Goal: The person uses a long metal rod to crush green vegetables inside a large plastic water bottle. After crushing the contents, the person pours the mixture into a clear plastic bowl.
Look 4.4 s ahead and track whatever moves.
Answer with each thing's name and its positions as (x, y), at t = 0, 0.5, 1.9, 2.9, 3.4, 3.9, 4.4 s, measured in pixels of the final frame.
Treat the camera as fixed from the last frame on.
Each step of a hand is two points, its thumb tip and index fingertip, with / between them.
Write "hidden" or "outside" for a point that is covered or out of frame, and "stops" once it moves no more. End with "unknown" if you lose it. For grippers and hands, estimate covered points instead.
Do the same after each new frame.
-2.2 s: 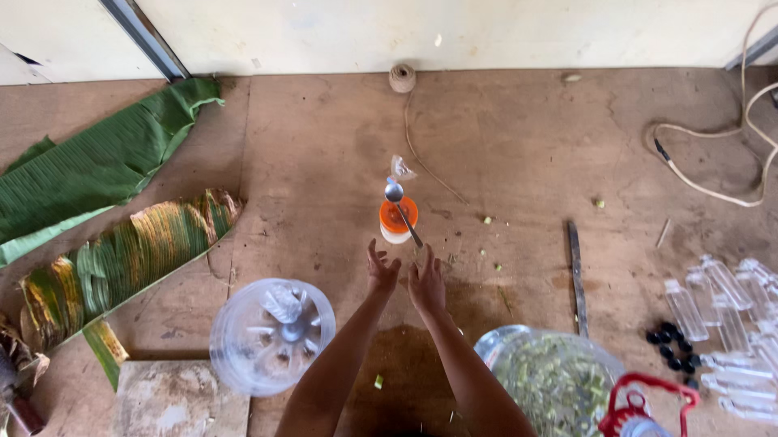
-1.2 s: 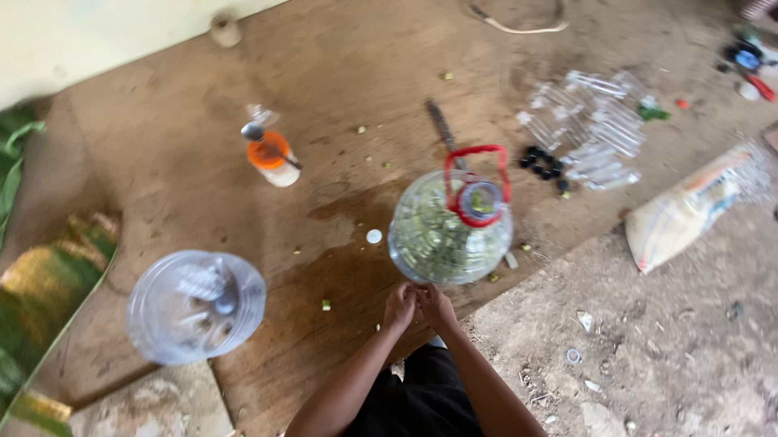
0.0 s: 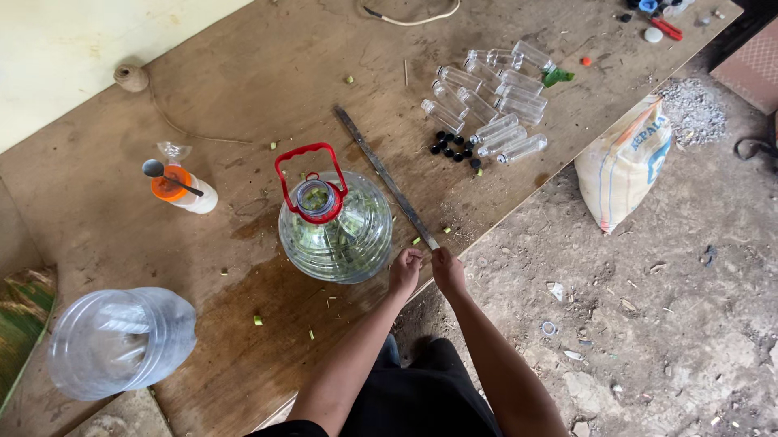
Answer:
long flat metal rod: (387, 177) (379, 180) (419, 171) outside outside (292, 44) (332, 137)
left hand: (417, 259)/(420, 257) (424, 228)/(418, 226) (429, 167)/(436, 179) unknown
right hand: (437, 254)/(434, 255) (433, 232)/(432, 231) (433, 178)/(427, 161) unknown

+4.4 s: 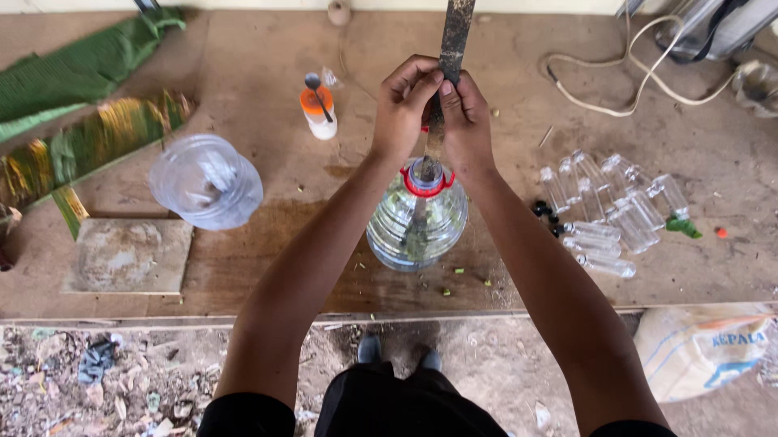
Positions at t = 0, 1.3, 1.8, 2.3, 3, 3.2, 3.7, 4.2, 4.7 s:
long flat metal rod: (438, 127) (435, 106) (439, 119) (455, 93) (416, 119) (459, 119) (449, 112) (438, 106) (427, 99)
left hand: (437, 75)/(445, 78) (428, 108)/(440, 105) (448, 122)/(444, 121) (471, 94)/(466, 104) (440, 108)/(433, 122) (473, 127)/(462, 132) (429, 114)/(427, 125) (462, 132)/(455, 126) (438, 99)/(432, 110)
right hand: (444, 83)/(432, 86) (421, 122)/(418, 120) (421, 126)/(423, 134) (435, 98)/(429, 107) (416, 118)/(417, 131) (435, 118)/(425, 124) (409, 119)/(410, 137) (431, 120)/(428, 134) (415, 109)/(416, 124)

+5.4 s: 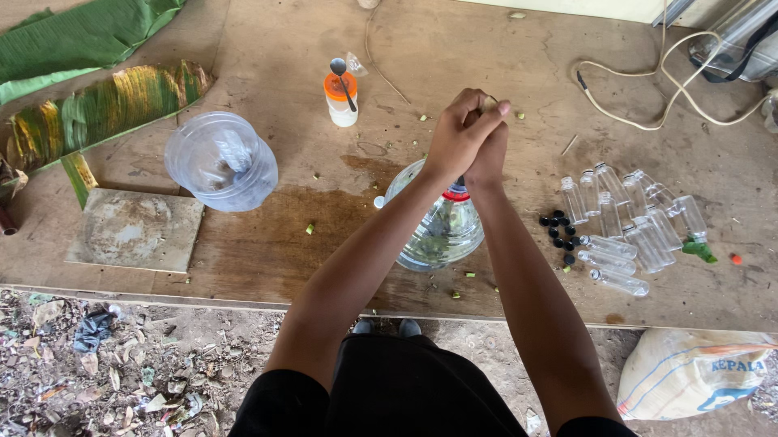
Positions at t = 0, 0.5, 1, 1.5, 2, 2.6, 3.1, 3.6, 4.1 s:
long flat metal rod: (487, 106) (506, 125) (492, 105) (479, 116) (490, 128) (477, 121) (474, 123) (472, 126) (469, 128)
left hand: (508, 107)/(487, 123) (523, 136)/(507, 137) (514, 111)/(498, 123) (500, 120)/(485, 130) (505, 138)/(490, 140) (486, 131)/(478, 106) (487, 154)/(489, 140) (496, 140)/(495, 136) (467, 136)/(472, 137)
right hand: (464, 122)/(470, 139) (472, 128)/(481, 141) (470, 120)/(457, 128) (457, 124)/(468, 138) (461, 125)/(467, 142) (462, 116)/(464, 138) (474, 124)/(463, 140) (487, 112)/(473, 145) (453, 119)/(454, 141)

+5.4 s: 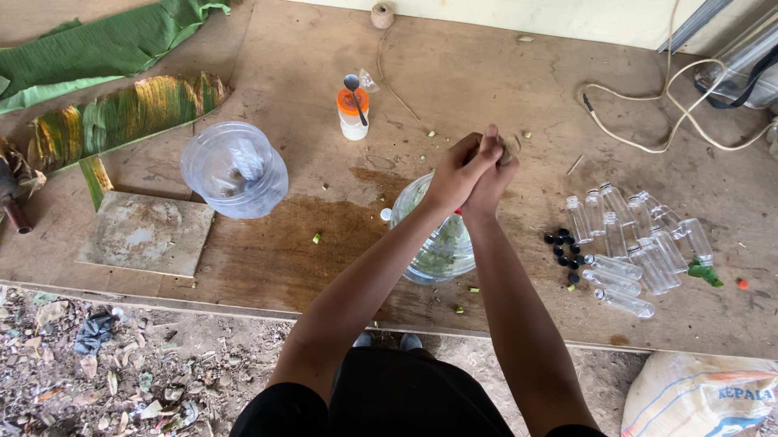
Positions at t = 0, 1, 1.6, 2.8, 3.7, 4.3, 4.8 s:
long flat metal rod: (504, 151) (516, 153) (499, 146) (484, 163) (485, 158) (505, 169) (481, 158)
left hand: (495, 149)/(496, 155) (502, 146)/(504, 151) (485, 143)/(488, 148) (472, 152)/(478, 160) (469, 147)/(484, 150) (485, 154)/(495, 153) (462, 145)/(476, 150)
right hand: (492, 130)/(483, 161) (497, 129)/(487, 154) (477, 133)/(473, 156) (469, 146)/(465, 160) (472, 141)/(469, 152) (489, 146)/(483, 156) (467, 143)/(464, 152)

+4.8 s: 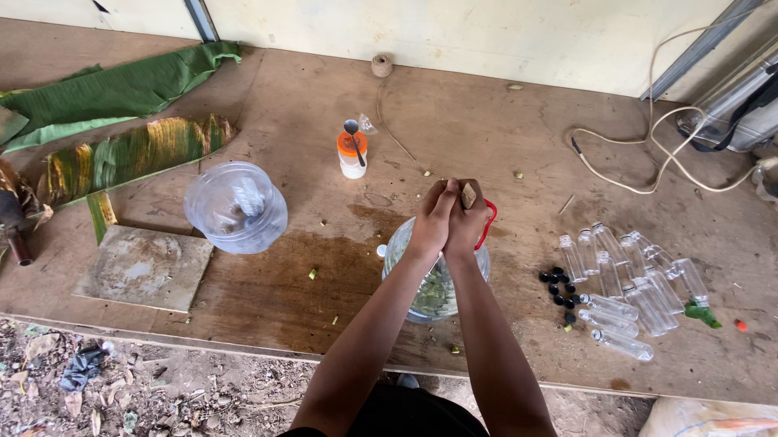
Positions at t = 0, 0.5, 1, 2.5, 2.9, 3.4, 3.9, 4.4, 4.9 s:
long flat metal rod: (468, 197) (479, 205) (475, 187) (476, 193) (492, 193) (480, 194) (508, 194) (478, 193) (501, 201)
left hand: (449, 185)/(463, 189) (460, 193)/(472, 193) (458, 182)/(470, 185) (458, 184)/(468, 191) (473, 180)/(480, 191) (461, 185)/(472, 192) (480, 190)/(487, 192) (451, 188)/(467, 190) (471, 188)/(485, 192)
right hand: (454, 183)/(452, 191) (467, 187)/(466, 189) (460, 177)/(458, 190) (461, 178)/(458, 191) (476, 174)/(472, 187) (464, 179)/(463, 188) (491, 175)/(484, 188) (464, 180)/(462, 190) (486, 179)/(479, 190)

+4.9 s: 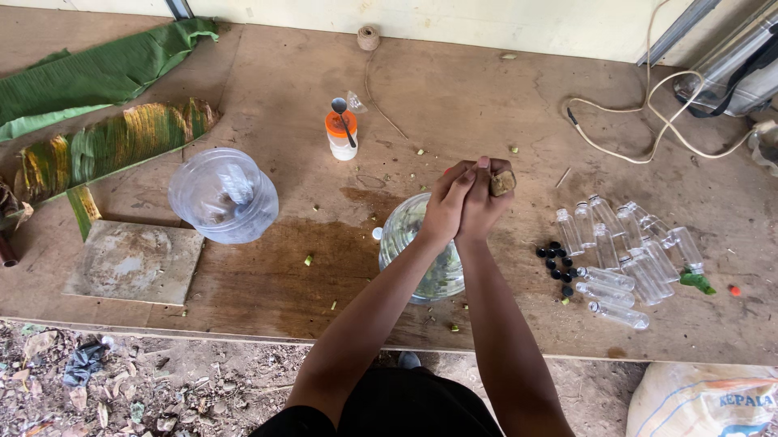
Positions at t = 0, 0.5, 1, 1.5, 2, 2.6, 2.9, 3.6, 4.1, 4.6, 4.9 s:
long flat metal rod: (500, 185) (479, 164) (489, 186) (470, 174) (468, 194) (458, 206) (467, 187) (467, 190) (464, 202) (468, 189) (463, 206)
left hand: (468, 172)/(483, 176) (448, 167)/(466, 167) (456, 180)/(471, 174) (450, 221)/(447, 194) (468, 233)/(446, 195) (470, 231)/(447, 194) (469, 233)/(446, 193) (466, 230)/(445, 188) (465, 229)/(448, 191) stops
right hand: (484, 162)/(477, 174) (459, 157)/(457, 164) (469, 163)/(463, 173) (455, 152)/(446, 171) (469, 147)/(461, 167) (493, 150)/(476, 172) (460, 156)/(448, 178) (461, 158)/(452, 178) (509, 154)/(496, 172) (464, 157)/(454, 178) (517, 152)/(497, 175)

